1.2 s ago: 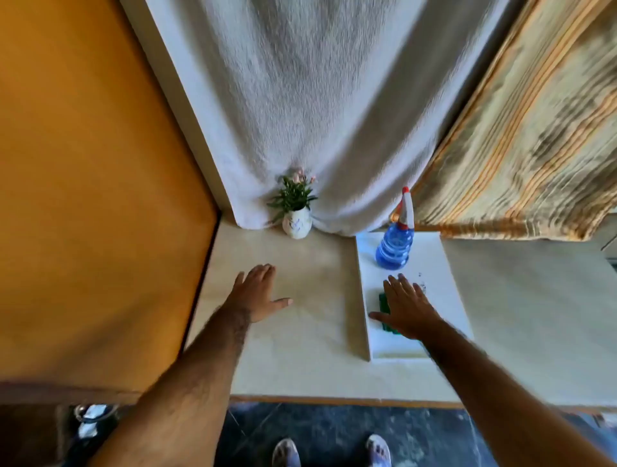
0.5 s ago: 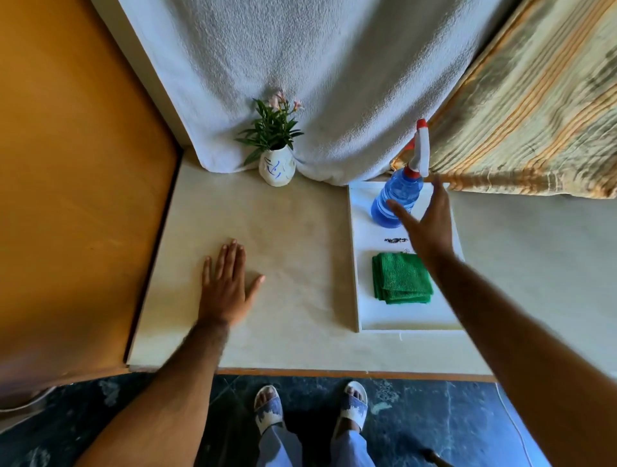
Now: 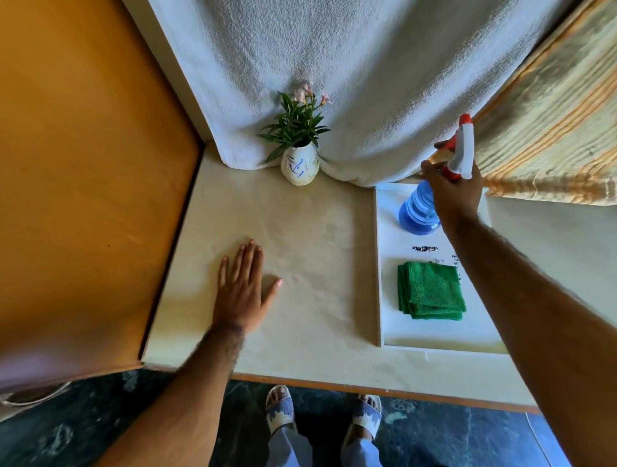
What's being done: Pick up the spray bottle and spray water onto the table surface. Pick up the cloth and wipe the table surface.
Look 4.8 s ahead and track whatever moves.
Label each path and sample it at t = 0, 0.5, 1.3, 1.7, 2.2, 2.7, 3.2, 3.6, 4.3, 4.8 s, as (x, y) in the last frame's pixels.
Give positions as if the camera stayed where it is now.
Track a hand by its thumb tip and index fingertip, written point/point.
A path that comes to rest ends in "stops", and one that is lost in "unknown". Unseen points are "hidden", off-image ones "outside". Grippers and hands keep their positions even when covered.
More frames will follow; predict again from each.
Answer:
blue spray bottle: (431, 195) (345, 233) (330, 236) (379, 191) (424, 193) (430, 191) stops
folded green cloth: (431, 290) (431, 290) (431, 290) (431, 290) (431, 290) (431, 290) (422, 284) (299, 230) (268, 173) (265, 184)
right hand: (428, 164)/(440, 151) (316, 198)/(319, 189) (298, 196)/(307, 200) (373, 161)/(371, 145) (424, 164)/(432, 152) (407, 246)/(442, 214) (436, 309)/(425, 273) (324, 238)/(309, 221) (289, 185)/(272, 179) (288, 193)/(270, 192)

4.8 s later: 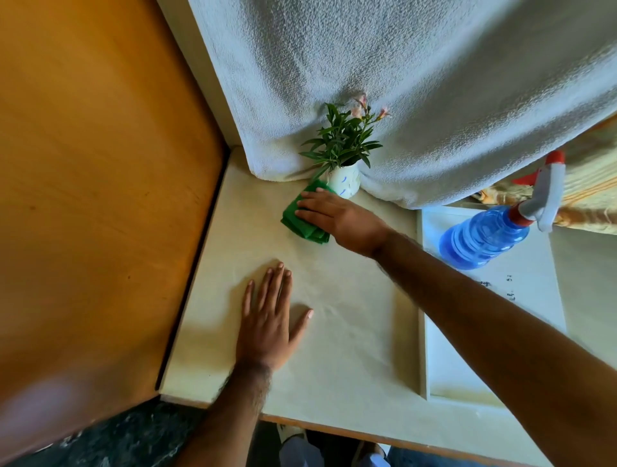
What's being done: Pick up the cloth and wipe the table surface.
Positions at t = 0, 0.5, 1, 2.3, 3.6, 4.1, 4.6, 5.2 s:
folded green cloth: (308, 213) (321, 200) (310, 218) (350, 198) (343, 205) (316, 203) (308, 203) (313, 206)
right hand: (328, 216)/(306, 213) (330, 199)/(313, 195) (334, 223)/(300, 211) (352, 207)/(335, 198) (355, 210)/(337, 195) (321, 208)/(307, 200) (328, 207)/(301, 198) (318, 211)/(300, 205)

